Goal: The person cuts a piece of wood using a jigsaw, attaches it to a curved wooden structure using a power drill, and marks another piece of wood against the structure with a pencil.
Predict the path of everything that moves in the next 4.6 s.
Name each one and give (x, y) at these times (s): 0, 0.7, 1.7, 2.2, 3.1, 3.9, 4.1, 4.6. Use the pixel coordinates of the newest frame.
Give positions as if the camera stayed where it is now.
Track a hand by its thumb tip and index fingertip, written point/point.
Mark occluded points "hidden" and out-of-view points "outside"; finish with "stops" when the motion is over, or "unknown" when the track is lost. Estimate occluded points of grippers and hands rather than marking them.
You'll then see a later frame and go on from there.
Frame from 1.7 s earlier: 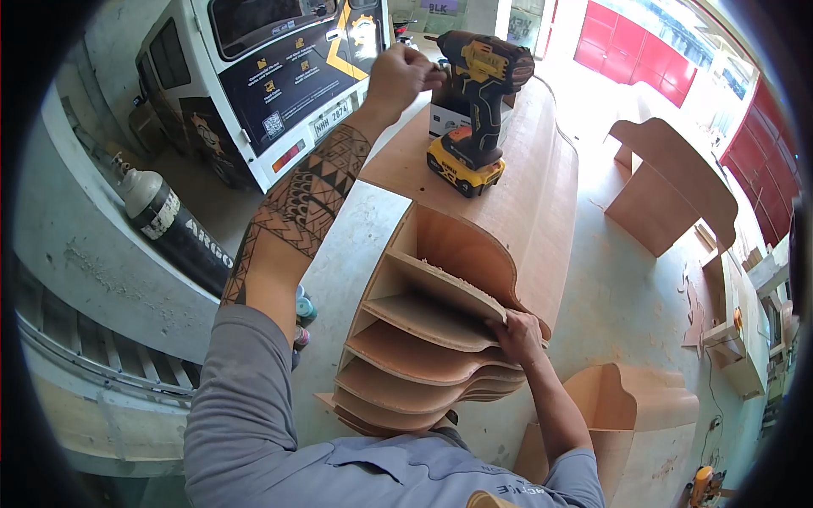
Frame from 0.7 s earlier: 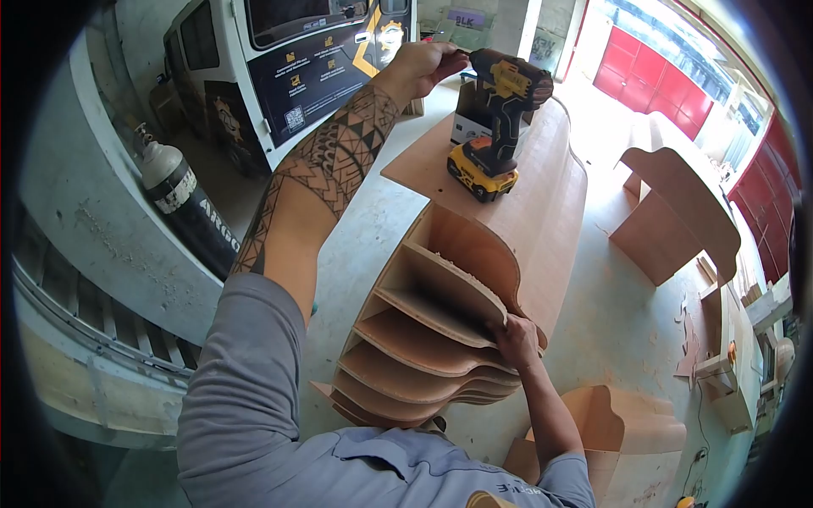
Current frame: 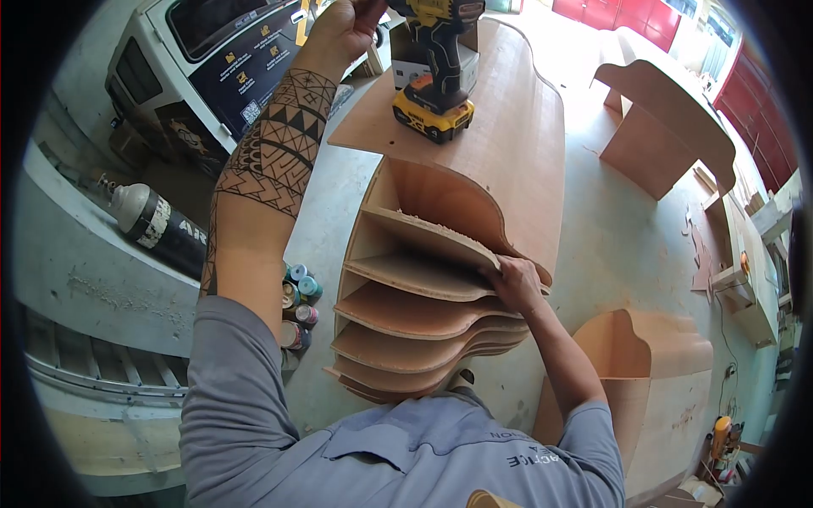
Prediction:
yellow and black cordless impact driver: (438, 61) (436, 47) (214, 217) (288, 246) (305, 239) (379, 56) (384, 68) (399, 88)
curved plywood rib panel: (432, 241) (433, 242) (453, 237) (489, 239) (499, 246) (453, 242) (441, 243) (429, 239)
left hand: outside (459, 69)/(438, 51) (209, 224)/(238, 180) (279, 247)/(294, 226) (303, 243)/(315, 228) (417, 33)/(411, 48) (410, 45)/(427, 49) (377, 37)/(383, 30)
right hand: (483, 272)/(491, 261) (483, 273)/(491, 262) (484, 271)/(500, 275) (497, 273)/(497, 263) (498, 274)/(501, 263) (484, 272)/(500, 277) (482, 272)/(490, 269) (482, 272)/(490, 265)

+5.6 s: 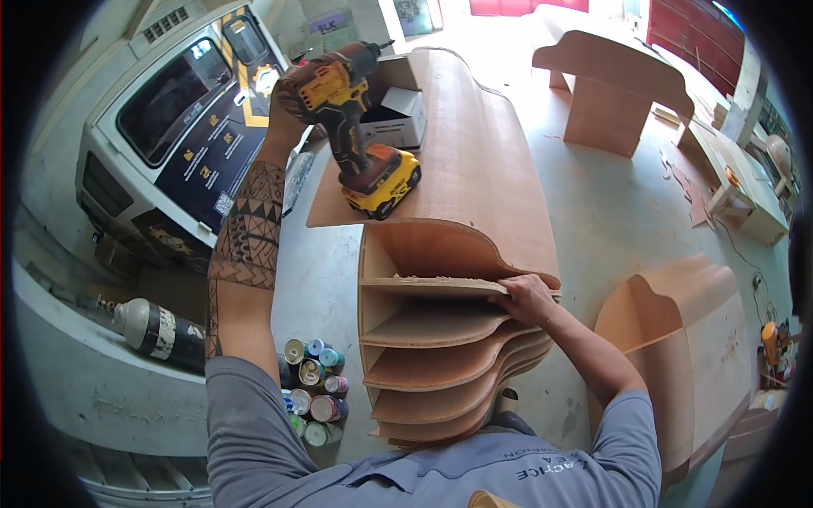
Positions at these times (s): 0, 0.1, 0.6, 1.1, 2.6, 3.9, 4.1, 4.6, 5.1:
yellow and black cordless impact driver: (349, 127) (345, 128) (345, 128) (345, 128) (322, 129) (314, 321) (312, 319) (310, 318) (306, 312)
curved plywood rib panel: (434, 287) (436, 287) (434, 289) (432, 288) (453, 281) (519, 266) (517, 267) (514, 270) (502, 275)
small black screw: hidden hidden hidden hidden (340, 40) (354, 289) stops
left hand: (309, 77)/(315, 66) (278, 82)/(285, 73) (377, 5)/(375, 6) (408, 31)/(403, 27) (329, 111)/(336, 102) (313, 330)/(321, 313) (313, 328)/(320, 311) (311, 327)/(319, 311) (306, 320)/(317, 312)
right hand: (492, 301)/(498, 289) (492, 302)/(498, 291) (492, 302)/(496, 289) (493, 301)/(497, 288) (493, 299)/(495, 293) (519, 298)/(516, 275) (517, 298)/(513, 280) (515, 300)/(513, 277) (505, 299)/(501, 286)

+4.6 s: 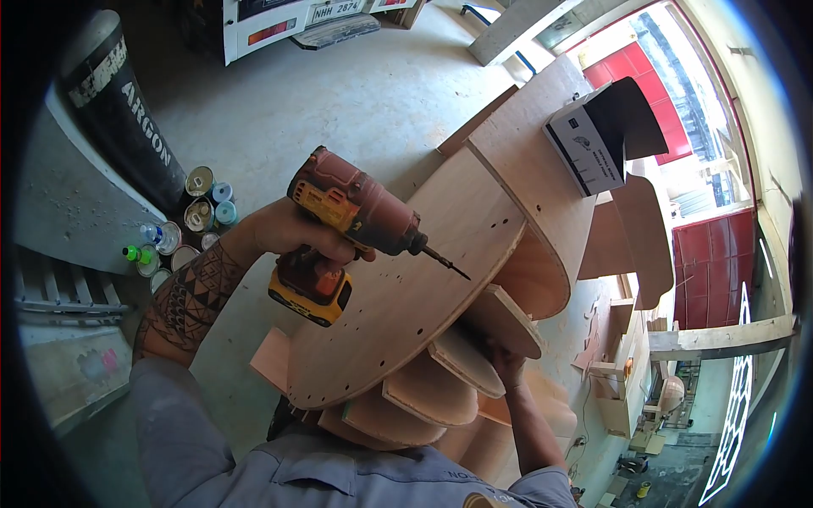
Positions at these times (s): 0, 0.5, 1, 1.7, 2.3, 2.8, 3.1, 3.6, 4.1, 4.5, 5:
yellow and black cordless impact driver: (333, 231) (336, 221) (341, 225) (356, 237) (355, 234) (349, 227) (340, 224) (339, 227) (339, 225) (342, 228) (347, 230)
left hand: (343, 257)/(365, 242) (348, 247)/(364, 242) (355, 253)/(365, 250) (381, 262)/(385, 259) (368, 269)/(384, 256) (360, 264)/(377, 249) (350, 259)/(367, 244) (355, 254)/(370, 244) (350, 255)/(366, 246) (359, 256)/(370, 250) (365, 260)/(374, 252)

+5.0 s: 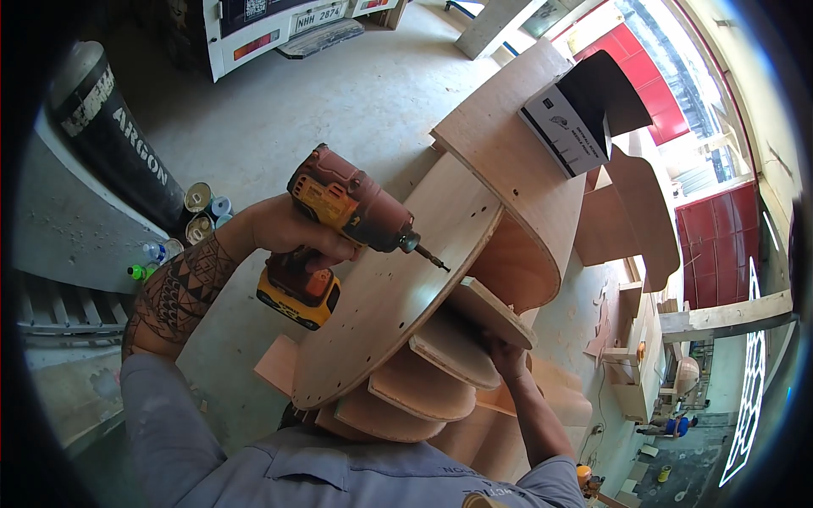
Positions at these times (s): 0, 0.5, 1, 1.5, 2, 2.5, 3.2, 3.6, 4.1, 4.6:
yellow and black cordless impact driver: (328, 231) (334, 234) (338, 236) (337, 241) (244, 260) (182, 369) (186, 391) (189, 401) (203, 447) outside
curved plywood rib panel: (493, 312) (494, 311) (494, 311) (490, 307) (476, 298) stops
left hand: (342, 258)/(351, 251) (350, 260)/(355, 256) (358, 261)/(361, 258) (359, 259)/(369, 257) (259, 268)/(275, 247) (183, 346)/(180, 354) (231, 426)/(232, 431) (193, 387)/(193, 385) (221, 457)/(186, 417) outside/(333, 507)
right hand: (487, 331)/(489, 327) (487, 332)/(488, 325) (488, 330)/(489, 323) (488, 329)/(489, 323) (492, 338)/(498, 329) (664, 209)/(671, 192) (590, 93)/(588, 93) (719, 270)/(718, 254) outside (437, 500)/(432, 489)

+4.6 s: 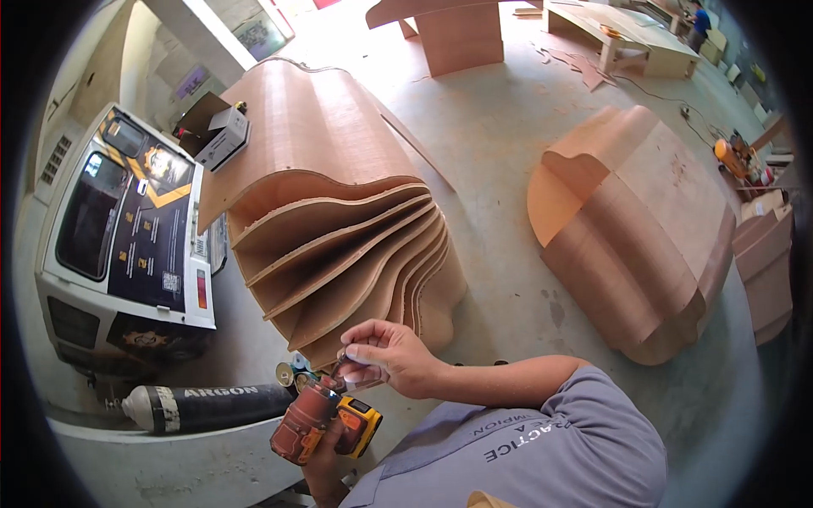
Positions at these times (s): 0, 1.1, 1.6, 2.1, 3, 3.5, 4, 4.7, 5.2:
yellow and black cordless impact driver: (320, 424) (481, 282) (464, 262) (477, 240) (478, 223) (478, 225) (475, 224) (473, 220) (470, 216)
small black screw: (340, 361) (476, 222) (451, 216) (442, 205) (430, 194) (428, 195) (428, 196) hidden hidden
left hand: (332, 420)/(331, 414) (492, 274)/(476, 268) (479, 252)/(471, 256) (478, 225)/(469, 233) (475, 213)/(466, 216) (474, 213)/(466, 218) (470, 212)/(465, 217) (468, 208)/(468, 211) (460, 206)/(471, 205)
right hand: (353, 348)/(347, 342) (480, 207)/(474, 211) (451, 213)/(452, 219) (443, 202)/(445, 206) (420, 189)/(363, 186) (418, 188)/(364, 187) unknown

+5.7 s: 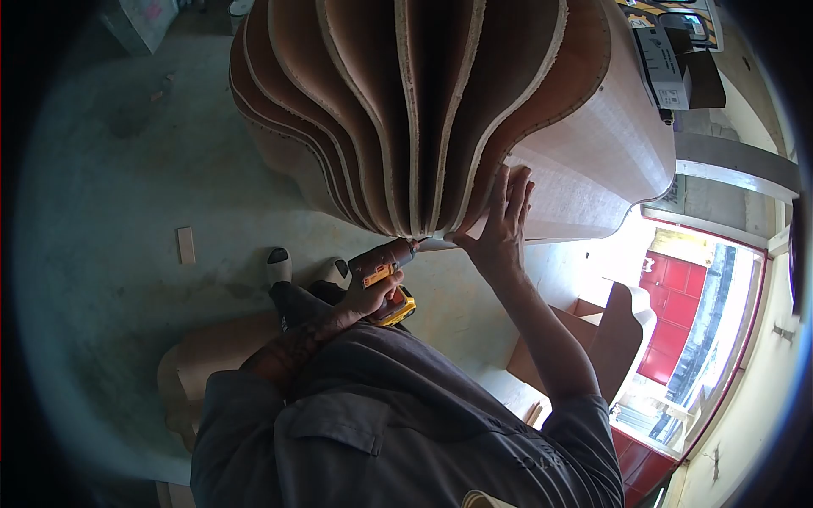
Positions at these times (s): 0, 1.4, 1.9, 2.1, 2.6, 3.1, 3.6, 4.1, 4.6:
yellow and black cordless impact driver: (382, 274) (210, 300) (189, 326) (205, 317) (212, 313) (223, 335) (212, 332) (214, 332) (207, 323)
curved plywood rib panel: (511, 104) (482, 83) (480, 70) (484, 76) (479, 73) (475, 70) (472, 63) (484, 72) (477, 85)
left hand: (400, 271)/(395, 286) (227, 297)/(214, 293) (204, 328)/(197, 335) (222, 317)/(212, 320) (227, 312)/(218, 314) (238, 341)/(235, 342) (228, 335)/(223, 343) (227, 339)/(223, 339) (219, 322)/(215, 319)
right hand: (453, 234)/(504, 167) (462, 219)/(476, 213) (459, 205)/(467, 212) (468, 211)/(477, 212) (466, 199)/(473, 197) (466, 180)/(478, 167) (464, 153)/(467, 139) (416, 188)/(476, 157) (374, 330)/(382, 323)

